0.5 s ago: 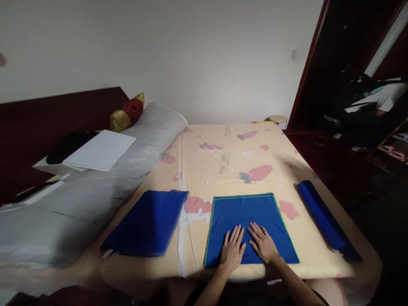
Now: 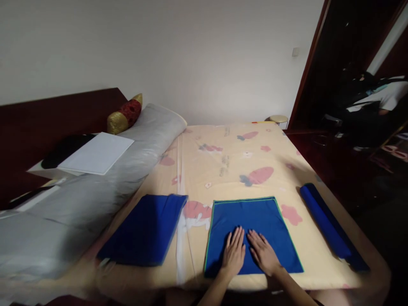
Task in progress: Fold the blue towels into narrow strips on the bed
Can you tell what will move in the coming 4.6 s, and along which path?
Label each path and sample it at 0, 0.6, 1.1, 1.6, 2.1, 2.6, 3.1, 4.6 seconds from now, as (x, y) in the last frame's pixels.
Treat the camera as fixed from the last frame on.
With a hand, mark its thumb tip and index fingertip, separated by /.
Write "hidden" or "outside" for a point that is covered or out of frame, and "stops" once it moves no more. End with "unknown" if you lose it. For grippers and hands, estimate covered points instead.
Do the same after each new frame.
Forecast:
left hand: (241, 245)/(242, 230) (225, 213)/(223, 202) (243, 237)/(246, 224) (223, 253)/(222, 238) (230, 261)/(232, 245) (205, 273)/(214, 257) (206, 278)/(216, 268) (206, 263)/(206, 263)
right hand: (254, 247)/(250, 233) (267, 213)/(269, 202) (251, 239)/(247, 226) (273, 251)/(275, 235) (270, 258)/(265, 243) (298, 271)/(292, 253) (298, 275)/(290, 263) (226, 297)/(217, 272)

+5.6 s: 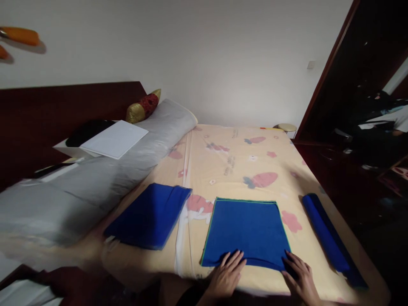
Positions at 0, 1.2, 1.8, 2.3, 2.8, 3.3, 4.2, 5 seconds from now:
left hand: (237, 274)/(246, 261) (207, 254)/(214, 248) (223, 247)/(214, 241) (210, 250)/(209, 247) (231, 269)/(241, 256) (209, 264)/(218, 256) (201, 264)/(206, 259) (214, 268)/(221, 260)
right hand: (284, 272)/(282, 258) (290, 258)/(293, 255) (256, 270)/(253, 255) (276, 270)/(272, 251) (290, 266)/(285, 251) (297, 277)/(290, 260) (298, 270)/(293, 264) (274, 276)/(271, 266)

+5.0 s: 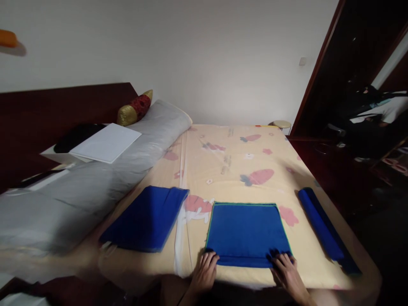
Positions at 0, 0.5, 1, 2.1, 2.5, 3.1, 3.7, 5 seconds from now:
left hand: (213, 267)/(220, 259) (216, 254)/(219, 252) (240, 253)/(243, 251) (239, 254)/(245, 241) (216, 249)/(221, 235) (216, 256)/(221, 243) (213, 253)/(220, 249) (236, 256)/(242, 249)
right hand: (273, 270)/(270, 261) (278, 254)/(277, 252) (254, 255)/(254, 253) (251, 260)/(244, 249) (277, 255)/(273, 240) (283, 259)/(279, 244) (280, 253)/(276, 250) (255, 259)/(247, 251)

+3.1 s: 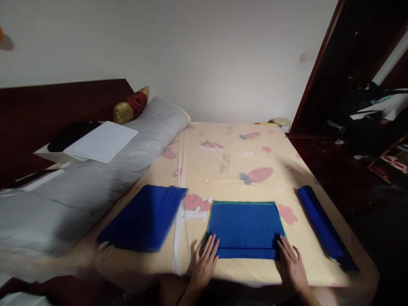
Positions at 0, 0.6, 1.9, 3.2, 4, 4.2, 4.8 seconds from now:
left hand: (214, 255)/(220, 241) (212, 251)/(219, 247) (235, 255)/(241, 247) (221, 259)/(228, 249) (239, 251)/(245, 240) (225, 249)/(228, 235) (212, 263)/(220, 251)
right hand: (282, 257)/(278, 242) (279, 251)/(275, 248) (254, 257)/(246, 250) (275, 261)/(269, 250) (255, 256)/(247, 243) (270, 248)/(269, 235) (284, 268)/(278, 252)

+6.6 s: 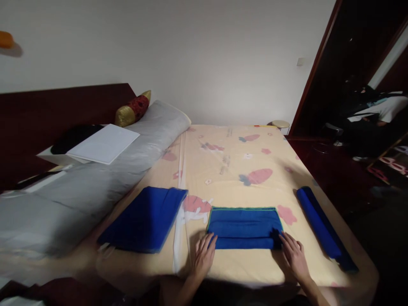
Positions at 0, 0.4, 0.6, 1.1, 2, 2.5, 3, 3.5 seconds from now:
left hand: (212, 247)/(218, 235) (211, 246)/(219, 238) (210, 243)/(216, 240) (239, 250)/(242, 236) (214, 243)/(216, 229) (212, 248)/(218, 240) (239, 235)/(243, 227) (233, 231)/(234, 220)
right hand: (283, 249)/(278, 236) (280, 246)/(275, 238) (280, 242)/(276, 241) (254, 250)/(251, 237) (276, 242)/(276, 230) (279, 251)/(274, 243) (252, 234)/(246, 226) (255, 233)/(253, 223)

